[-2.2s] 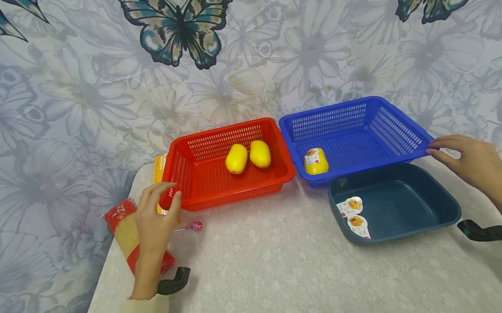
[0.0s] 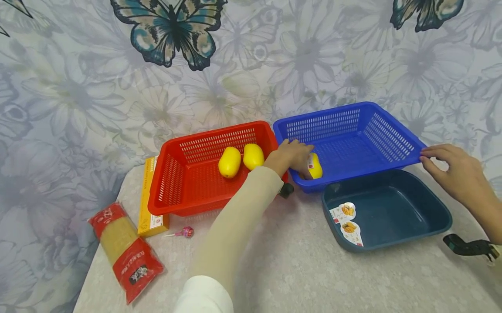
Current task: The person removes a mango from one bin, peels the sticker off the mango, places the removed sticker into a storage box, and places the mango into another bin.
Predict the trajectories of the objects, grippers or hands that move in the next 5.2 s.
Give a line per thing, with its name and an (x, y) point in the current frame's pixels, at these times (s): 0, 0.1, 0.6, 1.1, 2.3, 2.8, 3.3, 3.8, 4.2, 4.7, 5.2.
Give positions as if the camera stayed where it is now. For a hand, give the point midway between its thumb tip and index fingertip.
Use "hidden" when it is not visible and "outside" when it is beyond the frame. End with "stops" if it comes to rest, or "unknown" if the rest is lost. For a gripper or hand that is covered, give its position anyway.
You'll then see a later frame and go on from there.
yellow mango: (315, 167) (314, 166) (315, 167) (317, 156) (308, 165) (298, 188) (281, 211) (265, 229) (257, 239) (253, 246) (255, 246)
white printed fruit sticker: (310, 162) (310, 161) (312, 162) (311, 149) (299, 158) (288, 181) (271, 205) (255, 223) (247, 233) (243, 242) (246, 239)
left hand: (306, 162) (306, 164) (305, 164) (309, 153) (301, 164) (289, 186) (272, 210) (256, 228) (247, 239) (243, 248) (246, 247)
right hand: (418, 157) (418, 157) (418, 156) (418, 156) (418, 154) (419, 154) (418, 154) (418, 154) (418, 153) (417, 155) (387, 162)

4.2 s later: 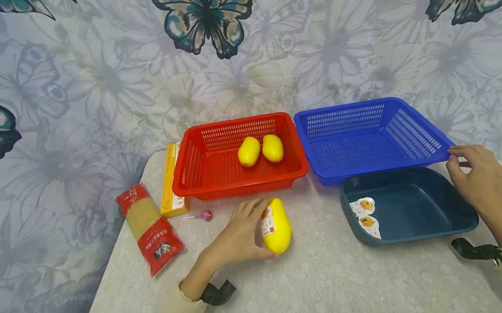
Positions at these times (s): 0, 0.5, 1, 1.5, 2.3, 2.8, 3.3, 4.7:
white printed fruit sticker: (267, 221) (263, 229) (266, 226) (270, 225) (272, 225) (272, 226) (266, 227) (346, 197)
right hand: (446, 151) (445, 153) (414, 158) (318, 193) (272, 216) (269, 216) (266, 221) (349, 191)

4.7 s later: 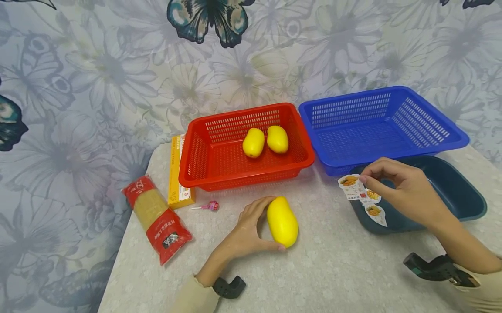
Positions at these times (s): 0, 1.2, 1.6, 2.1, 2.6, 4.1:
white printed fruit sticker: (352, 187) (395, 172) (408, 173) (421, 176) (399, 205) (399, 205)
right hand: (356, 181) (399, 179) (417, 176) (423, 180) (419, 177) (332, 167)

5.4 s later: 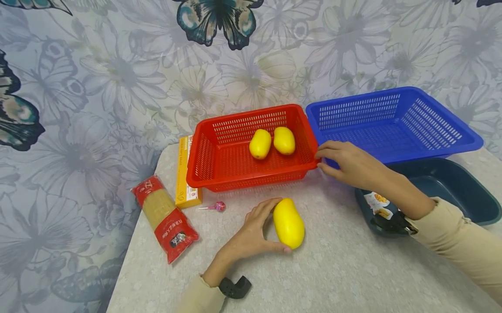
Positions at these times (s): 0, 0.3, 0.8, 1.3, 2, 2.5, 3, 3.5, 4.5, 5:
yellow mango: (289, 223) (288, 223) (288, 224) (278, 214) (238, 161) (231, 139) (234, 132) (240, 138) (242, 148) (239, 153)
left hand: (280, 223) (279, 223) (279, 223) (269, 215) (230, 162) (223, 139) (228, 130) (234, 136) (236, 147) (237, 147)

